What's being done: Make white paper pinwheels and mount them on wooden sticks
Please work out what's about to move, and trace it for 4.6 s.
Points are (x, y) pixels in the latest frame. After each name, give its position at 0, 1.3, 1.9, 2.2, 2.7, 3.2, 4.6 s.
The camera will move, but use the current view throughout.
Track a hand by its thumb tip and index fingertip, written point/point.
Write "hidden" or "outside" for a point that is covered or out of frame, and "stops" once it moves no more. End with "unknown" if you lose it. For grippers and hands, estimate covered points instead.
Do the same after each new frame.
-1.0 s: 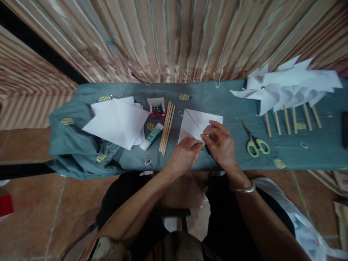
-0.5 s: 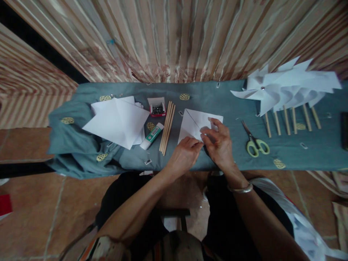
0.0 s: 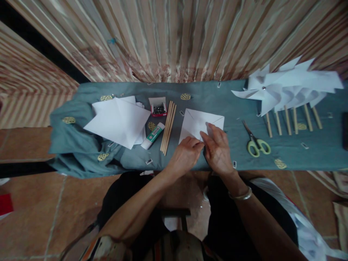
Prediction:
white paper pinwheel sheet with diagonal cuts: (200, 129) (200, 128) (200, 129) (202, 131) (205, 133) stops
left hand: (199, 150)/(203, 148) (200, 149)/(204, 146) (199, 149)/(204, 143) (197, 149)/(202, 142) (192, 140)/(198, 137) (208, 158)/(207, 150) (205, 162)/(207, 155)
right hand: (206, 142)/(198, 133) (215, 123)/(218, 112) (216, 125)/(217, 114) unknown

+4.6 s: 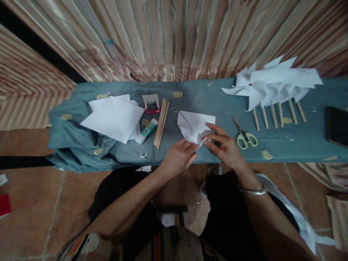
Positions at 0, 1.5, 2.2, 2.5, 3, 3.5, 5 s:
left hand: (196, 154)/(198, 148) (194, 148)/(198, 146) (194, 148)/(197, 147) (194, 148)/(197, 145) (182, 126)/(185, 117) (186, 126)/(188, 119) (189, 126)/(189, 117)
right hand: (204, 142)/(201, 141) (200, 136)/(201, 139) (199, 138)/(193, 131) (200, 140)/(190, 133) stops

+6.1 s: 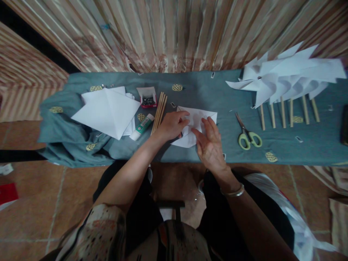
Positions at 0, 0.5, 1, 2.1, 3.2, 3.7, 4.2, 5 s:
white paper pinwheel sheet with diagonal cuts: (193, 125) (193, 125) (191, 126) (191, 133) (200, 128) (196, 124) stops
left hand: (189, 121)/(191, 118) (186, 123)/(188, 117) (180, 122)/(183, 113) (177, 124)/(182, 113) (190, 145)/(196, 136) (185, 127)/(191, 112) (189, 123)/(190, 106) (189, 124)/(188, 102)
right hand: (199, 138)/(191, 131) (198, 139)/(191, 131) (209, 129)/(205, 120) (212, 125)/(212, 119) (221, 138)/(215, 129) (201, 137)/(193, 125) stops

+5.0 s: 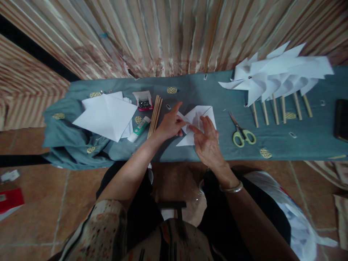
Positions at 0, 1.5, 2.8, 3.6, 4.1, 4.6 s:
left hand: (184, 124)/(183, 104) (183, 121)/(183, 106) (189, 150)/(189, 142) (188, 145)/(188, 144) (187, 146)/(187, 146) (185, 147)/(188, 141)
right hand: (197, 137)/(189, 126) (213, 131)/(208, 120) (214, 133)/(212, 126) (202, 144)/(198, 139) (197, 137)/(198, 137) (193, 131)/(194, 132)

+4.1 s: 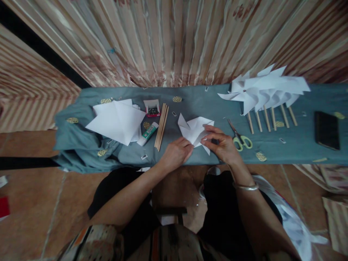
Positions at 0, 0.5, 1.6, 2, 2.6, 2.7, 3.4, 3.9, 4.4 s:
left hand: (193, 150)/(191, 150) (191, 150)/(193, 145) (191, 150)/(194, 147) (191, 150)/(193, 147) (191, 150)/(194, 147) (191, 150)/(194, 147) (189, 148)/(193, 147) (189, 147)/(195, 142) (181, 140)/(187, 138)
right hand: (202, 141)/(202, 141) (198, 136)/(198, 137) (194, 134)/(195, 136) (193, 133)/(195, 135) (194, 135)/(193, 134) (194, 135)/(192, 134) (192, 140)/(188, 133) (212, 129)/(208, 119) (212, 127)/(211, 122)

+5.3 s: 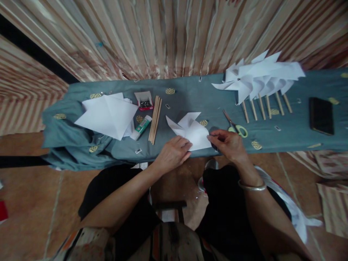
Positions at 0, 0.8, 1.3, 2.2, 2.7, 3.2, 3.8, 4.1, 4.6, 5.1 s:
right hand: (208, 137)/(209, 136) (205, 141)/(202, 140) (198, 138)/(197, 137) (196, 135)/(195, 138) (195, 135)/(195, 137) (195, 135)/(195, 137) (194, 136)/(190, 134) (194, 136)/(190, 134) (194, 137)/(190, 136) (195, 143)/(188, 136)

